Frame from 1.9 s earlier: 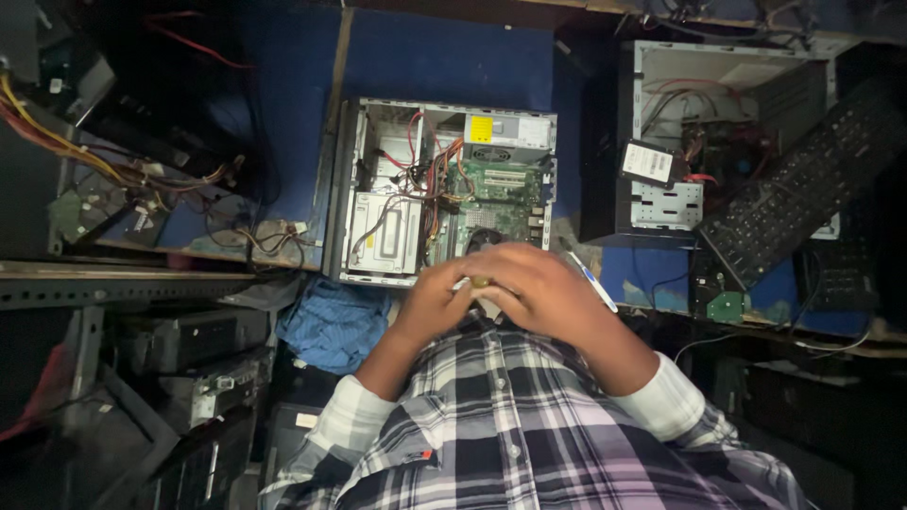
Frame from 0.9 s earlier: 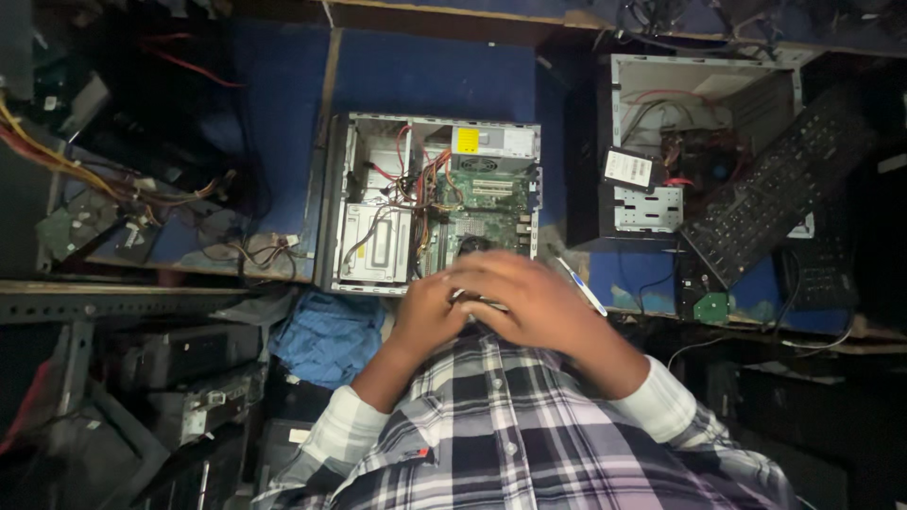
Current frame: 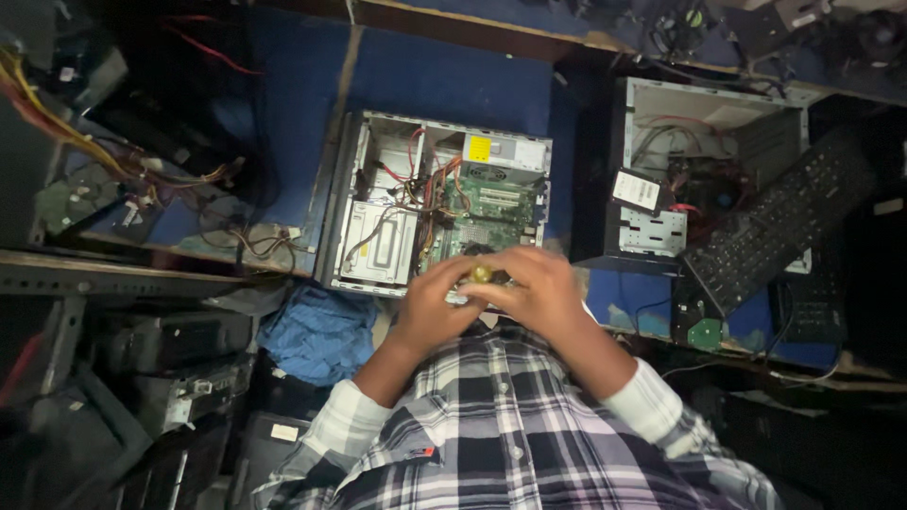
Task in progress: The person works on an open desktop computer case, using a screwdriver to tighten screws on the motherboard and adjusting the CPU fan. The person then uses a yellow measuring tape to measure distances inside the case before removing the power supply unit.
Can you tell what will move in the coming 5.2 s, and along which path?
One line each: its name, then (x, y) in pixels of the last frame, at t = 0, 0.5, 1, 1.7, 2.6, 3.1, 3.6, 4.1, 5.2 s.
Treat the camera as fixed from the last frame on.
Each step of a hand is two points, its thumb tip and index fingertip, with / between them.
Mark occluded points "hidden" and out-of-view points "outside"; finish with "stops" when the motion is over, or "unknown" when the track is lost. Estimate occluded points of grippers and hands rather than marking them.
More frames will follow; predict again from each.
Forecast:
left hand: (480, 296)/(474, 263) (474, 281)/(475, 266) (466, 283)/(469, 250) (477, 288)/(473, 258) (465, 288)/(473, 261) (475, 286)/(464, 242) (474, 280)/(460, 247) (480, 288)/(480, 265) (470, 284)/(472, 271)
right hand: (466, 289)/(483, 261) (497, 281)/(457, 256) (458, 284)/(473, 254) (462, 284)/(482, 260) (467, 294)/(483, 264) (476, 282)/(480, 253) (487, 292)/(472, 264) (460, 296)/(487, 273) (473, 286)/(475, 259)

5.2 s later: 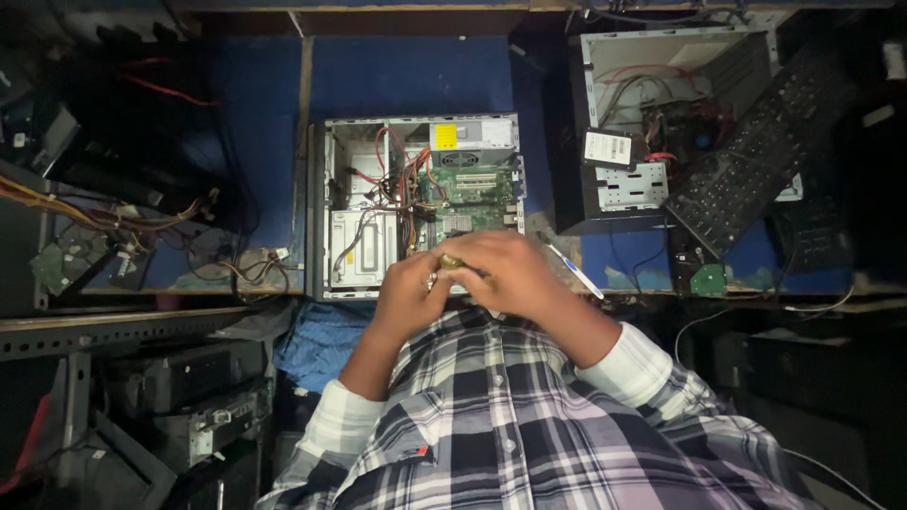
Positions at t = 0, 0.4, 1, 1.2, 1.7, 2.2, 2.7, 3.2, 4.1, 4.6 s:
yellow screwdriver: (449, 262) (458, 267) (520, 224) (523, 226) (525, 229) (522, 227) (511, 225) (499, 224) (519, 260) hidden
left hand: (450, 273)/(449, 259) (460, 277)/(458, 257) (513, 237)/(516, 215) (515, 241)/(519, 218) (516, 243)/(523, 216) (515, 242)/(519, 220) (502, 241)/(505, 225) (498, 238)/(503, 233) (519, 275)/(514, 252) (506, 278)/(527, 260)
right hand: (446, 275)/(442, 248) (458, 282)/(448, 254) (519, 235)/(517, 200) (522, 238)/(521, 204) (526, 238)/(525, 205) (525, 237)/(523, 205) (519, 232)/(514, 200) (507, 236)/(505, 201) (520, 274)/(530, 243) (542, 275)/(513, 248)

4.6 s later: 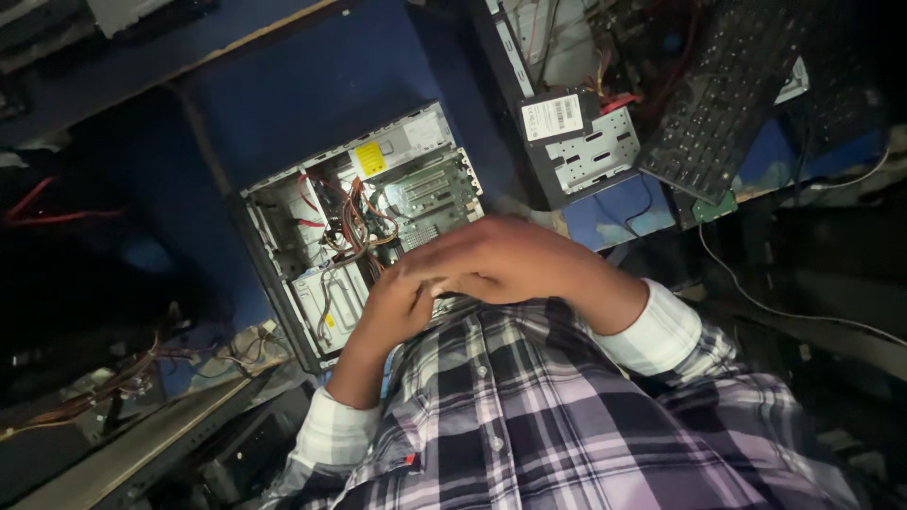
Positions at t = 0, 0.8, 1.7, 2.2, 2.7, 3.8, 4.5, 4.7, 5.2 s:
yellow screwdriver: hidden hidden (433, 233) (428, 233) (420, 224) (436, 207) (430, 217) stops
left hand: (433, 280)/(446, 256) (428, 255)/(429, 236) (436, 258)/(423, 238) (447, 252)/(439, 220) (429, 231)/(410, 192) (440, 229)/(430, 206) (439, 225)/(428, 201) (441, 230)/(430, 201) (430, 234)/(416, 197)
right hand: (443, 287)/(400, 275) (437, 269)/(399, 246) (402, 246)/(430, 224) (415, 258)/(413, 219) (423, 249)/(402, 202) (419, 233)/(430, 200) (424, 242)/(409, 207) (426, 242)/(410, 211) (426, 245)/(399, 208)

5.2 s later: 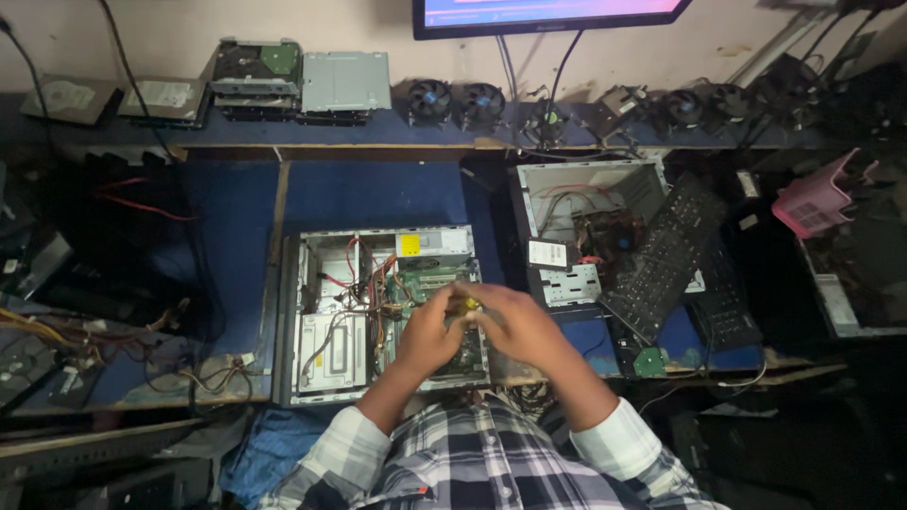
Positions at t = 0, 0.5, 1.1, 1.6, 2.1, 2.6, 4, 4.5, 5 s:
left hand: (463, 319)/(462, 287) (463, 316)/(458, 293) (467, 315)/(463, 288) (466, 314)/(466, 292) (473, 320)/(470, 294) (464, 313)/(465, 282) (467, 320)/(464, 294) (474, 318)/(476, 299) (475, 324)/(475, 309)
right hand: (470, 318)/(461, 284) (463, 321)/(468, 287) (460, 313)/(458, 284) (450, 305)/(472, 287) (454, 309)/(480, 290) (460, 311)/(463, 286) (458, 307)/(477, 290) (466, 309)/(473, 284) (475, 323)/(459, 294)

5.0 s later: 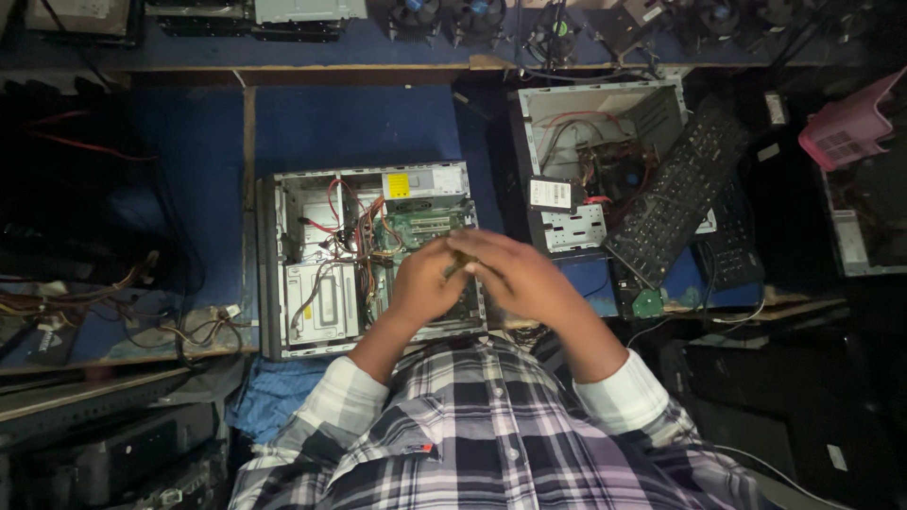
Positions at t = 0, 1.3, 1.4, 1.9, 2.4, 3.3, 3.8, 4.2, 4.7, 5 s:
yellow screwdriver: hidden (485, 254) (487, 250) (453, 294) (495, 283) (501, 254) (434, 242) stops
left hand: (468, 269)/(468, 254) (437, 292)/(432, 270) (433, 295)/(430, 275) (415, 274)/(428, 259) (444, 292)/(435, 262) (358, 317)/(350, 303) (355, 317)/(346, 305) (351, 317)/(342, 305) (394, 312)/(389, 294) (427, 325)/(414, 281)
right hand: (470, 270)/(452, 239) (494, 261)/(495, 235) (497, 254)/(499, 230) (511, 331)/(526, 318) (502, 333)/(507, 324) (509, 280)/(520, 274) outside outside outside/(455, 488) (430, 279)/(448, 280)

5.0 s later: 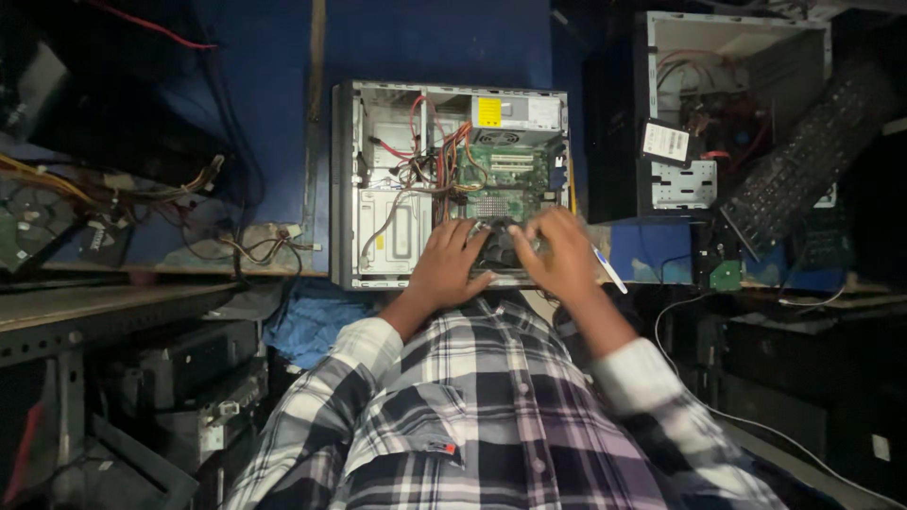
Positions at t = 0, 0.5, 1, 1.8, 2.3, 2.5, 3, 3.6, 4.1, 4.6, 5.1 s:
right hand: (514, 232)/(533, 237) (502, 262)/(508, 233) (510, 271)/(536, 276) (505, 271)/(513, 234) (505, 274)/(512, 243) (515, 278)/(539, 280) (511, 269)/(518, 241) (506, 274)/(511, 240) (507, 274)/(513, 235) (513, 268)/(533, 264) (511, 273)/(532, 268)

